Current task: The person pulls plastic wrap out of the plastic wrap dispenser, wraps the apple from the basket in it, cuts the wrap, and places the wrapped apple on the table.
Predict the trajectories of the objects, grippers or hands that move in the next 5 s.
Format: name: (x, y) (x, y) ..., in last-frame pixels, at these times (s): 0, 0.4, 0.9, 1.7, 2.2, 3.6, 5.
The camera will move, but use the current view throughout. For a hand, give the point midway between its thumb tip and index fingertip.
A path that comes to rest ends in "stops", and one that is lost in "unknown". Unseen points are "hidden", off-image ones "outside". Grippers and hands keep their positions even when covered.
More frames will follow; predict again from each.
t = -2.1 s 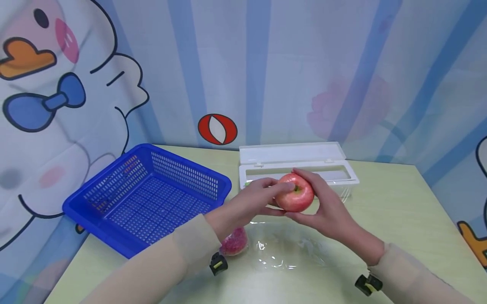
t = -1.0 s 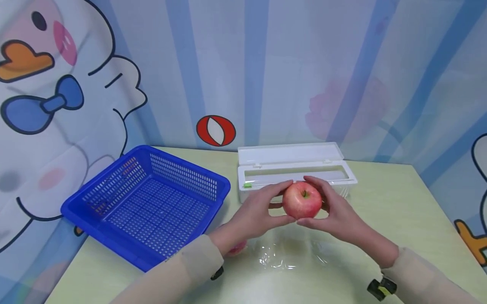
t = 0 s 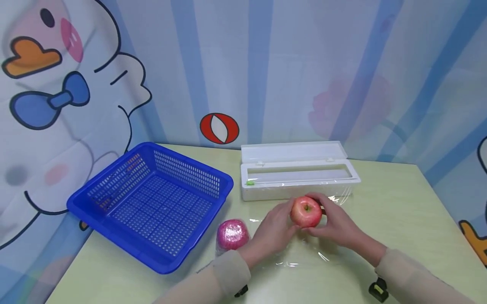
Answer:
sheet of clear plastic wrap: (300, 236) (300, 236) (300, 236) (300, 236) (301, 231) (311, 209) (310, 202)
left hand: (293, 207) (291, 208) (287, 212) (272, 244) (270, 254) (275, 205) (285, 202)
right hand: (299, 208) (296, 210) (296, 208) (314, 222) (325, 255) (332, 218) (306, 213)

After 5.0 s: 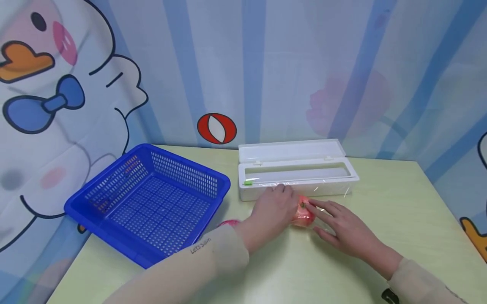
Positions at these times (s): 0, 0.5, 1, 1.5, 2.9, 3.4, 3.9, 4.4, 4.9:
red apple: (301, 211) (302, 210) (301, 210) (302, 209) (304, 207) (307, 208) (308, 205) (307, 199) (305, 194)
sheet of clear plastic wrap: (306, 203) (298, 204) (298, 203) (298, 202) (301, 199) (303, 197) (303, 196) (304, 193) (304, 189)
left hand: (283, 201) (292, 213) (290, 208) (289, 206) (290, 201) (298, 206) (301, 202) (299, 199) (299, 194)
right hand: (304, 212) (305, 210) (300, 209) (297, 206) (299, 201) (303, 200) (304, 196) (304, 199) (302, 192)

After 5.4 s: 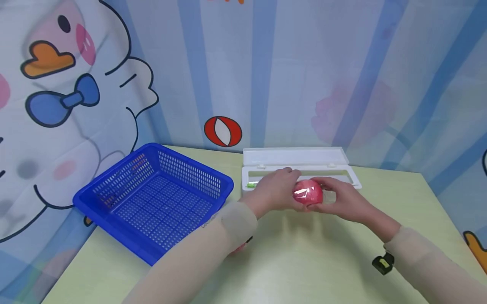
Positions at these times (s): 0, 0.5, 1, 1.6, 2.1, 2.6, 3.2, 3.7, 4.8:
red apple: (307, 193) (309, 185) (311, 175) (314, 145) (317, 125) (320, 107) (326, 93) (338, 104) (338, 243)
sheet of clear plastic wrap: (307, 191) (308, 183) (311, 174) (314, 149) (314, 139) (313, 131) (313, 126) (319, 135) (316, 212)
left hand: (299, 190) (303, 184) (303, 175) (306, 150) (309, 130) (311, 114) (317, 102) (327, 115) (326, 241)
right hand: (303, 191) (306, 182) (307, 172) (311, 145) (313, 127) (317, 111) (323, 99) (336, 113) (333, 235)

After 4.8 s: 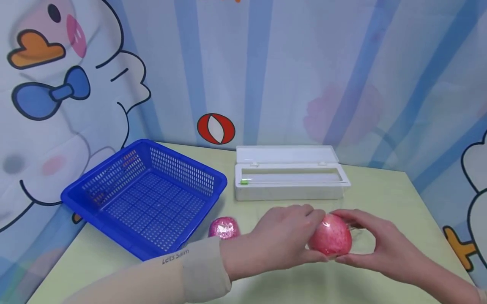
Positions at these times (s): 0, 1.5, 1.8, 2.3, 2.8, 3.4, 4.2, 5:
red apple: (330, 236) (308, 267) (305, 268) (302, 269) (305, 267) (306, 262) (305, 258) (306, 264)
sheet of clear plastic wrap: (308, 207) (296, 229) (293, 229) (293, 227) (295, 222) stops
left hand: (318, 235) (263, 279) (262, 282) (270, 268) (300, 261) (300, 255) (299, 252) (298, 257)
right hand: (324, 229) (304, 259) (301, 260) (299, 262) (301, 260) (304, 252) (323, 246) (326, 241)

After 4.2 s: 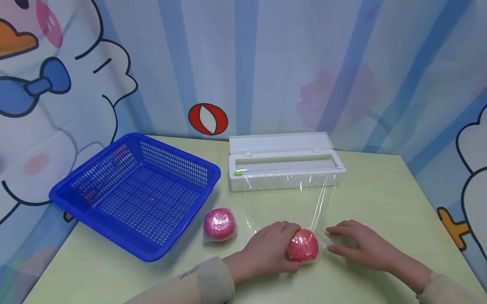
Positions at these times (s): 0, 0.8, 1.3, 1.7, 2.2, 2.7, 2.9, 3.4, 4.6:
red apple: (301, 247) (303, 252) (302, 250) (304, 255) (302, 252) (302, 248) (303, 247) (304, 239) (299, 226)
sheet of clear plastic wrap: (290, 209) (288, 212) (289, 211) (288, 211) (291, 211) (300, 211) (300, 210) (295, 205) (291, 200)
left hand: (295, 240) (295, 246) (294, 245) (298, 248) (295, 246) (294, 243) (297, 241) (298, 231) (288, 208)
right hand: (319, 234) (322, 229) (329, 232) (319, 227) (332, 232) (351, 246) (353, 248) (331, 223) (296, 221)

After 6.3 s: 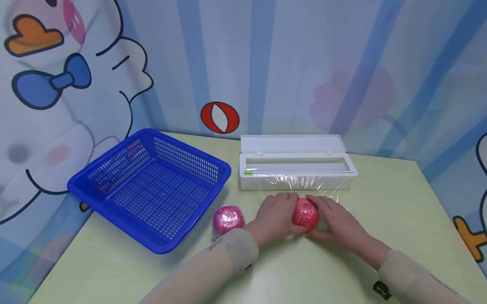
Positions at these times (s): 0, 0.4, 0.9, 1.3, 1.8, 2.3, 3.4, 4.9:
red apple: (305, 215) (304, 210) (307, 206) (307, 205) (308, 200) (308, 195) (310, 189) (308, 181)
sheet of clear plastic wrap: (300, 193) (300, 191) (302, 191) (302, 191) (302, 188) (302, 186) (306, 185) (306, 179)
left hand: (297, 211) (297, 207) (297, 204) (297, 201) (296, 199) (297, 195) (297, 186) (297, 182)
right hand: (301, 210) (301, 206) (300, 203) (301, 201) (304, 199) (301, 194) (302, 187) (302, 179)

